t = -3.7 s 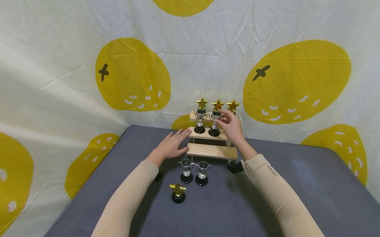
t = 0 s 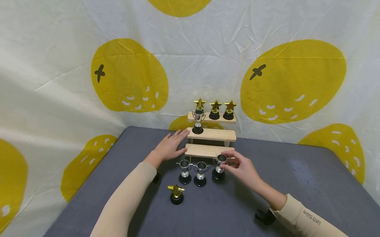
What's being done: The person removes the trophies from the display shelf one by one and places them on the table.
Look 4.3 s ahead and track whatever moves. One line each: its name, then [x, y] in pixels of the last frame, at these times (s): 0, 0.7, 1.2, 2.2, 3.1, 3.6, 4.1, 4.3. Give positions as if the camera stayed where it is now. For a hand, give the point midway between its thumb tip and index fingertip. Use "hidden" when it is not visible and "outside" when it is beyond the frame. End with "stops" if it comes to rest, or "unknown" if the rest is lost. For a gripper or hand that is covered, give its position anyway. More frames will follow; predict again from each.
silver cup trophy: [220, 168] [216, 175] stops
right hand: [225, 161] [222, 169] [222, 170] [223, 170] [233, 160] [232, 146] [225, 132] [222, 128]

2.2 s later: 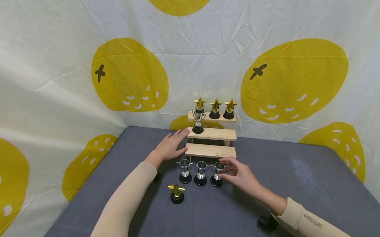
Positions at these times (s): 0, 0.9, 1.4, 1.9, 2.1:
right hand: [223, 169] [233, 159] [232, 145] [225, 132] [222, 127]

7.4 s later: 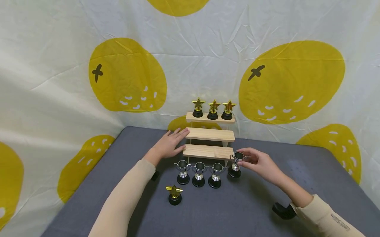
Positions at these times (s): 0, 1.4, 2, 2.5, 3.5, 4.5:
silver cup trophy: [236, 165] [234, 177] stops
right hand: [242, 158] [240, 172] [240, 172] [244, 169] [247, 137] [241, 107]

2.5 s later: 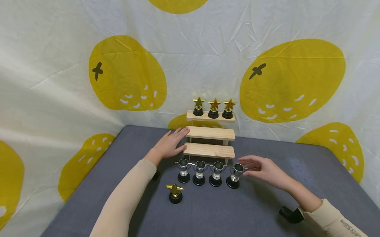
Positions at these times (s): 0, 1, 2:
right hand: [245, 168] [248, 135] [242, 105]

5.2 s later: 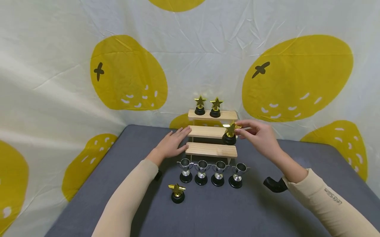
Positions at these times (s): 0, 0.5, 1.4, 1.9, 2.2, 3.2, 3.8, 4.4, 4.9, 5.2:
gold star trophy: [230, 134] [226, 145] [217, 167] [210, 178] [208, 183] [199, 197] stops
right hand: [240, 128] [236, 141] [226, 164] [219, 175] [217, 181] [206, 195] [206, 195] [206, 195] [211, 188] [216, 177]

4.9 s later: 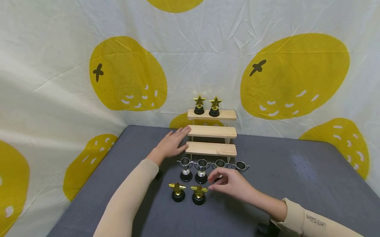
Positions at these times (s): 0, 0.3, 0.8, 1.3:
right hand: [212, 186] [217, 174] [219, 146] [219, 123]

